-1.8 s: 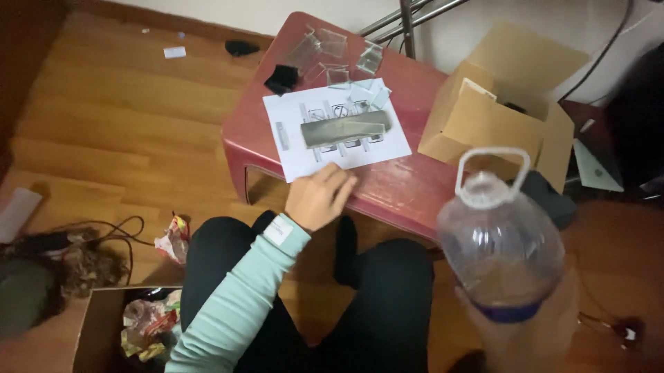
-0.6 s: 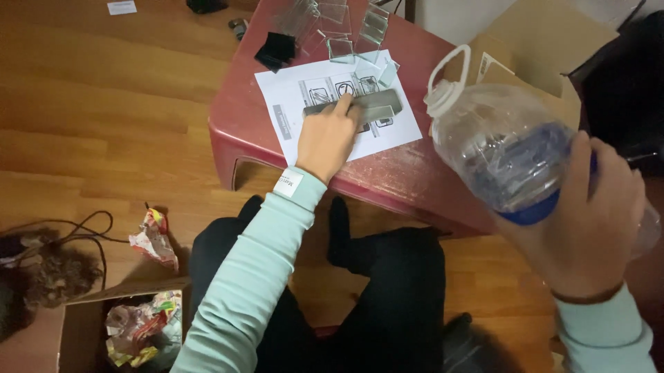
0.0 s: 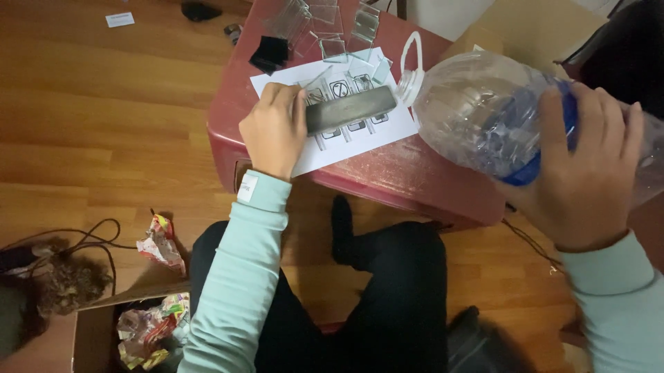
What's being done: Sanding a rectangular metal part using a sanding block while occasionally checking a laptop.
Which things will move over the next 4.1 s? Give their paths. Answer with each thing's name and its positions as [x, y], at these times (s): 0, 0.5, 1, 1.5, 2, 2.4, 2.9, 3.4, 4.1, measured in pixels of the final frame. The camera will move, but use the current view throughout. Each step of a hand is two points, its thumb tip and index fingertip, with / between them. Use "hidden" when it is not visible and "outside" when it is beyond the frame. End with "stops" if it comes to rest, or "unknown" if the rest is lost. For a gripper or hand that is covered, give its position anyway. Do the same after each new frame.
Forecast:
large clear water bottle with blue label: [524, 122] [523, 125] [515, 121] [508, 115] [505, 113] [505, 111] [504, 107] [502, 98] [493, 89]
clear rectangular glass strip: [315, 82] [310, 87] [309, 91] stops
left hand: [301, 93]/[299, 92] [294, 97]/[291, 98] [290, 101]/[290, 98] [289, 102]/[287, 100] [289, 102]/[286, 102] stops
right hand: [494, 156]/[548, 90] [488, 159]/[527, 90] [494, 163]/[516, 91] [495, 157]/[510, 82] [500, 150]/[513, 83] [502, 150]/[513, 83] [494, 143]/[510, 77] [495, 139]/[506, 69] [504, 132]/[490, 63]

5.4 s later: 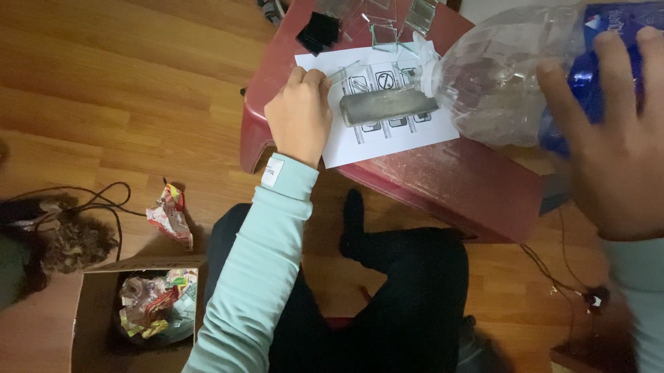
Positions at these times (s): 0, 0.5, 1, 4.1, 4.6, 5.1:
large clear water bottle with blue label: [550, 78] [572, 76] [553, 74] hidden hidden [568, 154]
right hand: [562, 121]/[542, 61] [598, 132]/[568, 62] [549, 110]/[548, 57] unknown

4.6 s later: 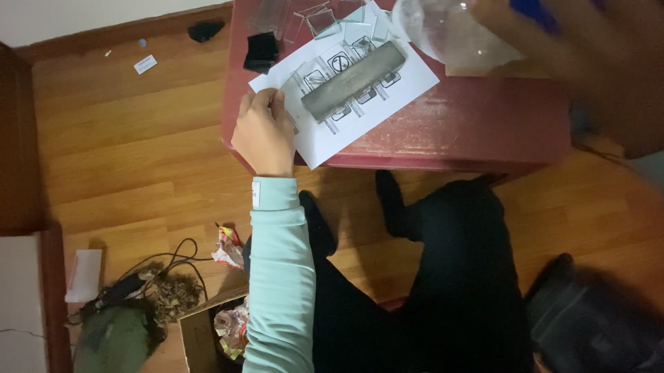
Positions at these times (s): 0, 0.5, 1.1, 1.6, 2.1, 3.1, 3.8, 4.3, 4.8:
large clear water bottle with blue label: hidden [531, 68] [540, 130] [392, 195] [337, 232] [343, 234] [348, 268] [315, 220] [62, 315]
clear rectangular glass strip: [294, 89] [290, 90] [290, 97] [312, 91] [312, 91] hidden hidden hidden hidden
left hand: [276, 95]/[277, 95] [277, 99]/[274, 99] [286, 101]/[279, 95] [252, 88]/[256, 82] [304, 211]/[305, 201] [258, 256]/[247, 232] [280, 276]/[263, 239] [276, 268]/[263, 240] outside

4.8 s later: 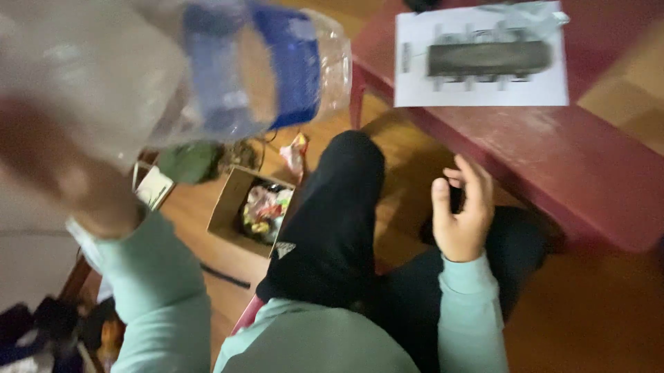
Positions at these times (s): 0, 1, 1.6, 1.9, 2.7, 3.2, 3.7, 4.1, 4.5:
large clear water bottle with blue label: [192, 73] [259, 143] [271, 112] stops
gray rectangular sanding stone: [488, 59] [488, 59] [488, 59] [488, 59] [488, 59] [495, 59] [495, 74] [493, 77] [490, 78]
clear rectangular glass strip: hidden hidden hidden hidden [481, 41] [511, 54] [524, 68] [520, 63] [523, 58]
left hand: [40, 144]/[30, 115] [242, 128]/[233, 121] [427, 47]/[433, 34] [420, 49]/[434, 29] [458, 36]/[465, 7] [479, 46]/[488, 9] [457, 70]/[456, 28] [453, 73]/[455, 39] [451, 72]/[454, 42]
right hand: [437, 181]/[457, 156] [398, 189]/[403, 175] [401, 199]/[403, 185] [408, 201]/[409, 186] [485, 121]/[524, 91] [504, 56]/[506, 47] [505, 78]/[509, 62] [505, 74]/[509, 58] [512, 69]/[515, 55]

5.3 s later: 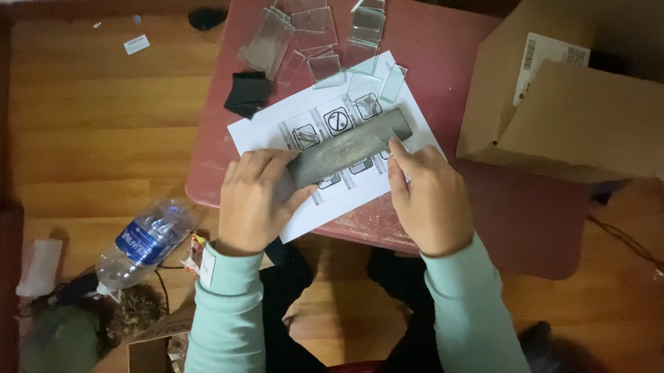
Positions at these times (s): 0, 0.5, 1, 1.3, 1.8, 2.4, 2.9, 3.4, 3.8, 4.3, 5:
gray rectangular sanding stone: [349, 149] [350, 149] [350, 149] [350, 149] [350, 149] [343, 151] [341, 149] [342, 150] [342, 157] [346, 162] [349, 163]
clear rectangular glass strip: [397, 145] [396, 141] [391, 147] [401, 146] [376, 157] [375, 157] [379, 161] [379, 160] [383, 161] [391, 171] [383, 168]
white printed paper sheet: [337, 146] [337, 146] [337, 146] [337, 146] [337, 146] [337, 146] [337, 146] [337, 146] [333, 157] [337, 160] [337, 163]
left hand: [314, 188]/[296, 156] [315, 188]/[296, 156] [314, 189]/[297, 157] [314, 189]/[296, 157] [314, 190]/[296, 157] [311, 193]/[293, 158] [308, 190]/[291, 157] [306, 191]/[292, 158] [303, 195]/[293, 160] [301, 196]/[295, 160] [312, 196]/[297, 160]
right hand: [390, 164]/[388, 142] [389, 158]/[386, 140] [383, 166]/[381, 145] [390, 154]/[395, 139] [368, 174]/[371, 160] [369, 170]/[370, 155] [371, 168]/[373, 154] [371, 169]/[373, 153] [375, 169]/[376, 158] [379, 178]/[381, 166] [374, 187]/[375, 168]

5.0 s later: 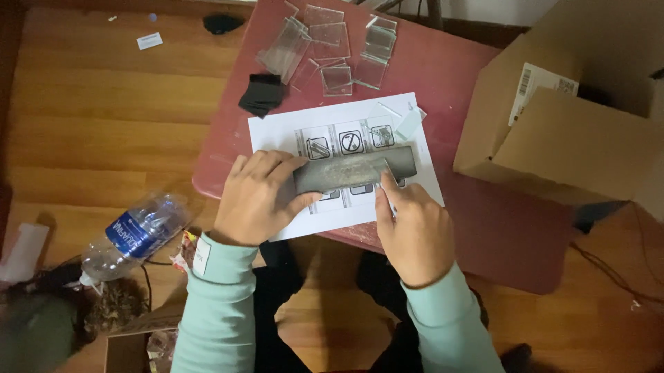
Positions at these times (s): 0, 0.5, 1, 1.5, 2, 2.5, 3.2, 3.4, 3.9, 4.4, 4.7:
clear rectangular glass strip: [390, 176] [398, 173] [387, 177] [370, 178] [372, 180] [366, 176] [352, 186] [374, 179] [377, 184] [352, 197] [358, 197]
left hand: [318, 199]/[307, 162] [318, 196]/[305, 162] [317, 196]/[306, 161] [317, 197]/[305, 162] [314, 198]/[301, 161] [310, 197]/[294, 160] [308, 198]/[293, 160] [311, 198]/[295, 160] [319, 200]/[297, 160] [316, 199]/[300, 167] [315, 200]/[299, 168]
right hand: [380, 193]/[382, 176] [384, 189]/[389, 170] [375, 191]/[378, 171] [359, 193]/[361, 174] [361, 196]/[362, 174] [359, 199]/[362, 174] [352, 202]/[350, 179] [366, 192]/[370, 169] [368, 189]/[373, 171] [344, 197]/[349, 186] [352, 195]/[356, 185]

